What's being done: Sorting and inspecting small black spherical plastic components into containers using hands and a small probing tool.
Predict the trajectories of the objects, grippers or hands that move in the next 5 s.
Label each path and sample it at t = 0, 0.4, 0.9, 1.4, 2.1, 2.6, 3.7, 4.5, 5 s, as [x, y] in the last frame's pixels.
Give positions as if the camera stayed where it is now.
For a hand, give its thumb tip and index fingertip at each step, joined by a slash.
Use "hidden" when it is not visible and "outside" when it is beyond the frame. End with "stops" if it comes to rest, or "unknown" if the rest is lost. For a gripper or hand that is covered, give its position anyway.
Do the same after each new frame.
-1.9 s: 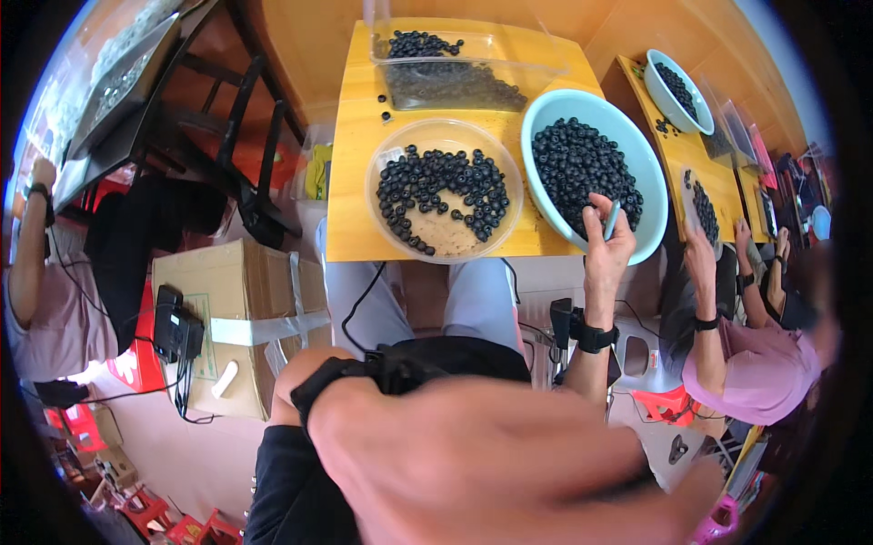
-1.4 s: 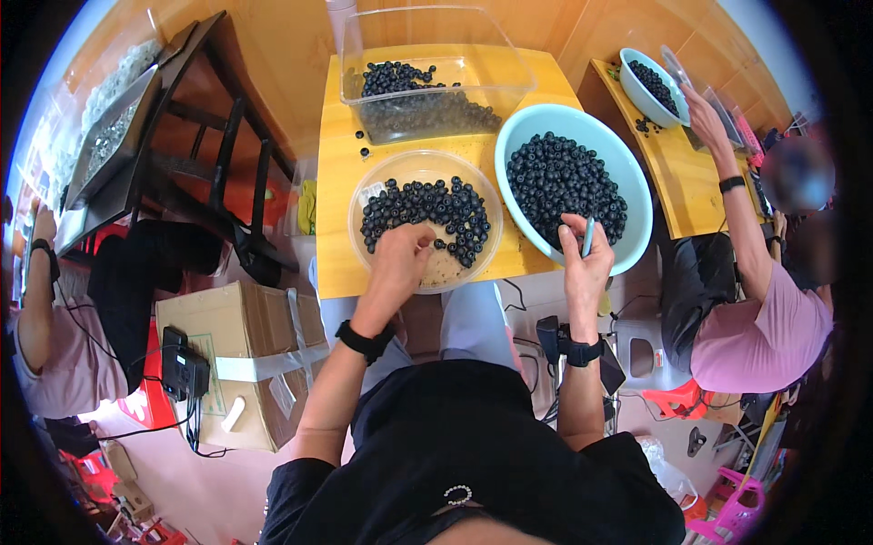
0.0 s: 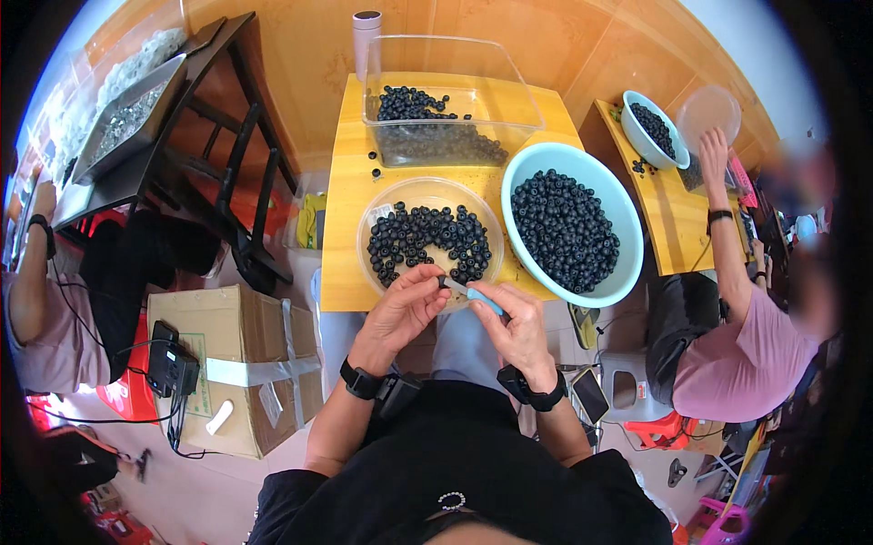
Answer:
small knife with light blue handle: [475, 296] [464, 298] [465, 301] [483, 293] [461, 306] [494, 290] [597, 247] [586, 269] [487, 286]
small black plastic bead: [443, 281] [449, 285] [449, 288] [446, 294] [447, 294] [445, 302] hidden hidden hidden
small black plastic bead: hidden hidden hidden hidden hidden hidden hidden [441, 261] [452, 283]
left hand: [429, 281]/[436, 270] [434, 289]/[441, 277] [434, 291]/[440, 281] [433, 292]/[439, 281] [432, 296]/[439, 284] [434, 303]/[439, 290] [426, 262]/[424, 251] [441, 263]/[443, 259] [439, 278]/[457, 271]
right hand: [475, 304]/[475, 288] [464, 309]/[467, 289] [466, 310]/[469, 291] [482, 300]/[484, 284] [464, 316]/[466, 297] [491, 299]/[493, 284] [580, 245]/[591, 226] [569, 267]/[571, 259] [468, 294]/[474, 273]

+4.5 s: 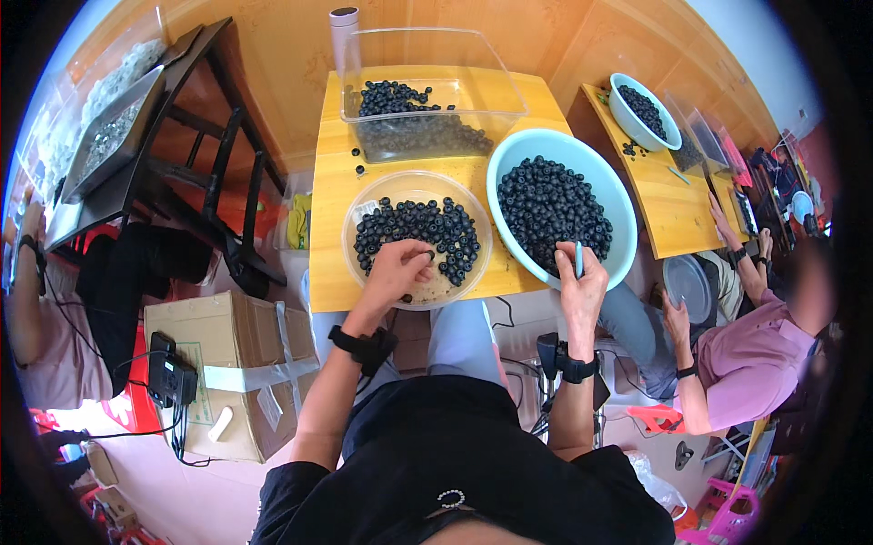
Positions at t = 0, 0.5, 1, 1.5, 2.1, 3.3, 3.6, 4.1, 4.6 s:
small knife with light blue handle: [578, 256] [475, 279] [466, 287] [457, 291] [455, 292] [453, 296] [487, 276] [510, 271] [564, 245]
small black plastic bead: [430, 255] [440, 276] [440, 280] [434, 278] [430, 281] [429, 286] [432, 293] hidden hidden
left hand: [430, 257]/[432, 252] [426, 273]/[445, 264] [428, 281]/[437, 268] [419, 281]/[427, 266] [417, 283]/[420, 275] [418, 291]/[421, 280] [423, 294]/[426, 278] [415, 290]/[419, 270] [394, 259]/[395, 250]
right hand: [561, 254]/[563, 246] [457, 288]/[461, 266] [447, 293]/[447, 273] [456, 301]/[458, 284] [457, 296]/[460, 280] [459, 299]/[462, 283] [483, 283]/[487, 269] [504, 275]/[507, 255] [556, 250]/[561, 238]

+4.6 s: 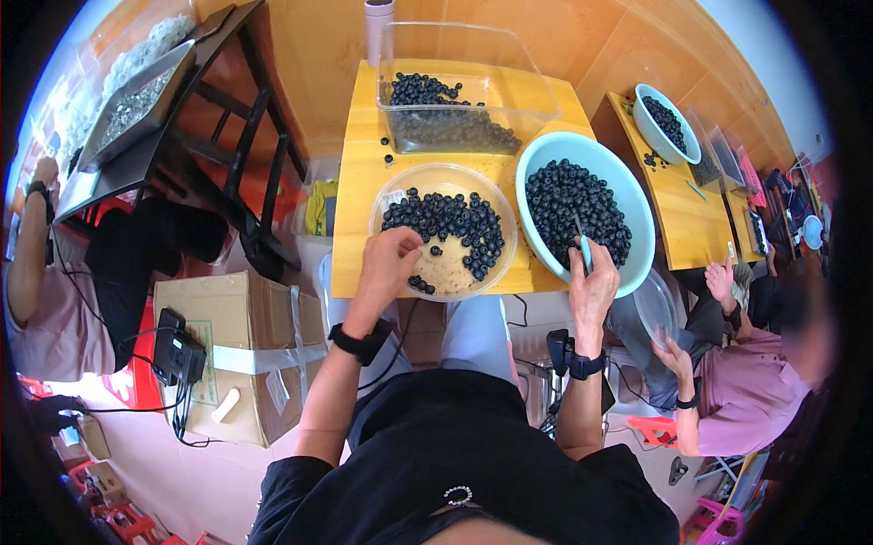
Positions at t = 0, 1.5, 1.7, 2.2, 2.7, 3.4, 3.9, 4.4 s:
small knife with light blue handle: [584, 248] [475, 282] [475, 281] [523, 262] [475, 291] [477, 289] [492, 283] [475, 292]
left hand: [415, 251]/[417, 241] [446, 268]/[453, 256] [446, 270]/[454, 257] [444, 280]/[450, 270] stops
right hand: [575, 252]/[581, 241] [478, 293]/[481, 271] [480, 291]/[481, 269] [523, 269]/[524, 256] [481, 302]/[483, 278] [480, 302]/[484, 276] [496, 294]/[498, 275] [479, 306]/[482, 279]

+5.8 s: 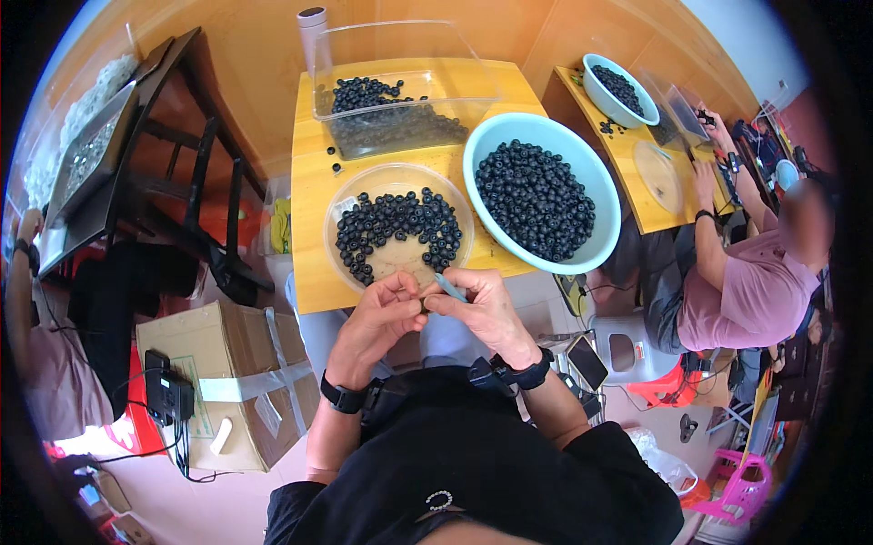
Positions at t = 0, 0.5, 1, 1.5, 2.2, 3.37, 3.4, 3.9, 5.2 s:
small knife with light blue handle: [447, 286] [453, 285] [489, 270] [549, 258] [522, 267] [497, 276] [496, 277] [476, 282] [444, 289]
small black plastic bead: [424, 305] [431, 300] [423, 284] hidden hidden hidden hidden hidden hidden
small black plastic bead: hidden hidden hidden hidden hidden [395, 260] [395, 260] [399, 271] [428, 278]
left hand: [416, 305]/[412, 293] [420, 298]/[417, 287] [413, 284]/[415, 274] [510, 239]/[517, 208] [392, 284]/[395, 280] [393, 268]/[397, 258] [394, 267]/[397, 256] [390, 273]/[399, 259] [415, 282]/[418, 268]
right hand: [426, 301]/[425, 299] [436, 304]/[429, 299] [475, 276]/[473, 266] [530, 259]/[528, 254] [508, 268]/[506, 262] [485, 279]/[484, 275] [485, 280]/[484, 275] [465, 287]/[464, 277] [443, 299]/[448, 281]

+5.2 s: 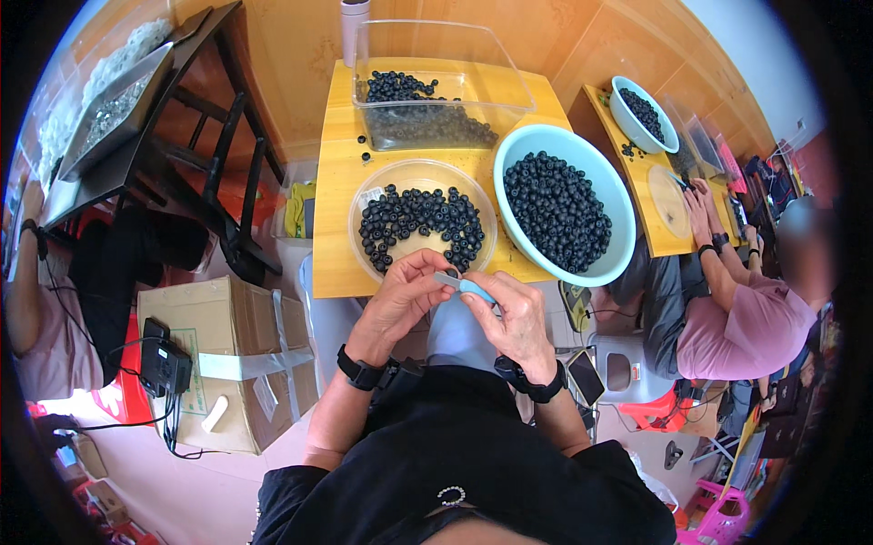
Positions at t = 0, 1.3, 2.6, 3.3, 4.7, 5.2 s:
small knife with light blue handle: [467, 286] [491, 282] [582, 228] [555, 260] [471, 287] [469, 287]
left hand: [438, 276]/[443, 264] [456, 284]/[452, 269] [418, 261]/[419, 255] [427, 273]/[426, 275] [442, 282]/[446, 264] [442, 284]/[444, 268]
right hand: [465, 296]/[471, 279] [470, 296]/[470, 278] [552, 230]/[558, 208] [535, 259]/[534, 252] [471, 298]/[474, 280] [469, 298]/[471, 280]

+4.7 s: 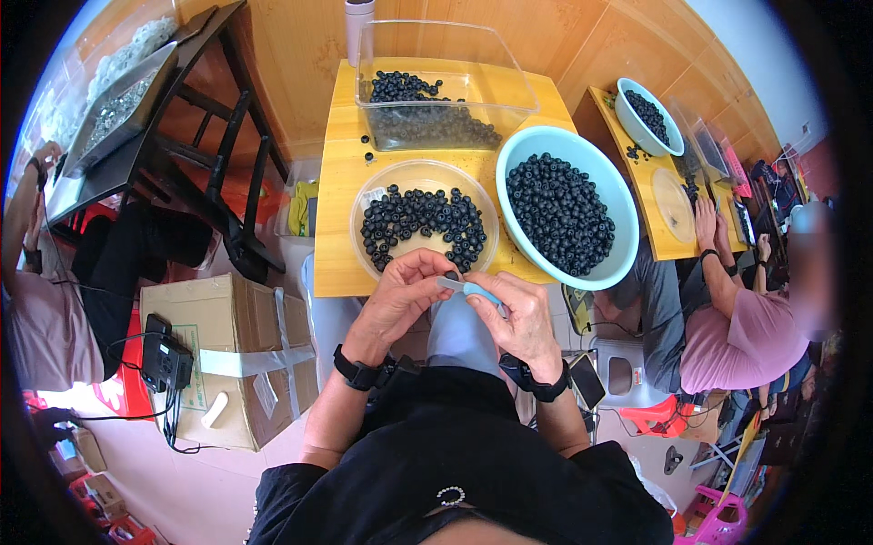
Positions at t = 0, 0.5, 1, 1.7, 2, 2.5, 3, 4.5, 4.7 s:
small knife with light blue handle: [471, 289] [468, 289] [509, 257] [481, 281] [486, 279] [471, 297] [470, 296] [479, 301] [532, 253]
small black plastic bead: [452, 278] [450, 279] [445, 287] [453, 292] [459, 298] [449, 283] [450, 283] [464, 305] hidden
left hand: [441, 283]/[446, 266] [441, 285]/[443, 269] [435, 291]/[435, 278] [451, 298]/[445, 285] [451, 300]/[445, 289] [440, 287]/[441, 273] [440, 288]/[440, 274] [454, 302]/[453, 288] [434, 277]/[431, 268]
right hand: [471, 300]/[474, 281] [468, 299]/[471, 281] [505, 265]/[505, 256] [459, 295]/[458, 288] [466, 295]/[462, 292] [470, 307]/[474, 289] [468, 306]/[471, 291] [461, 312]/[459, 301] [514, 260]/[517, 239]

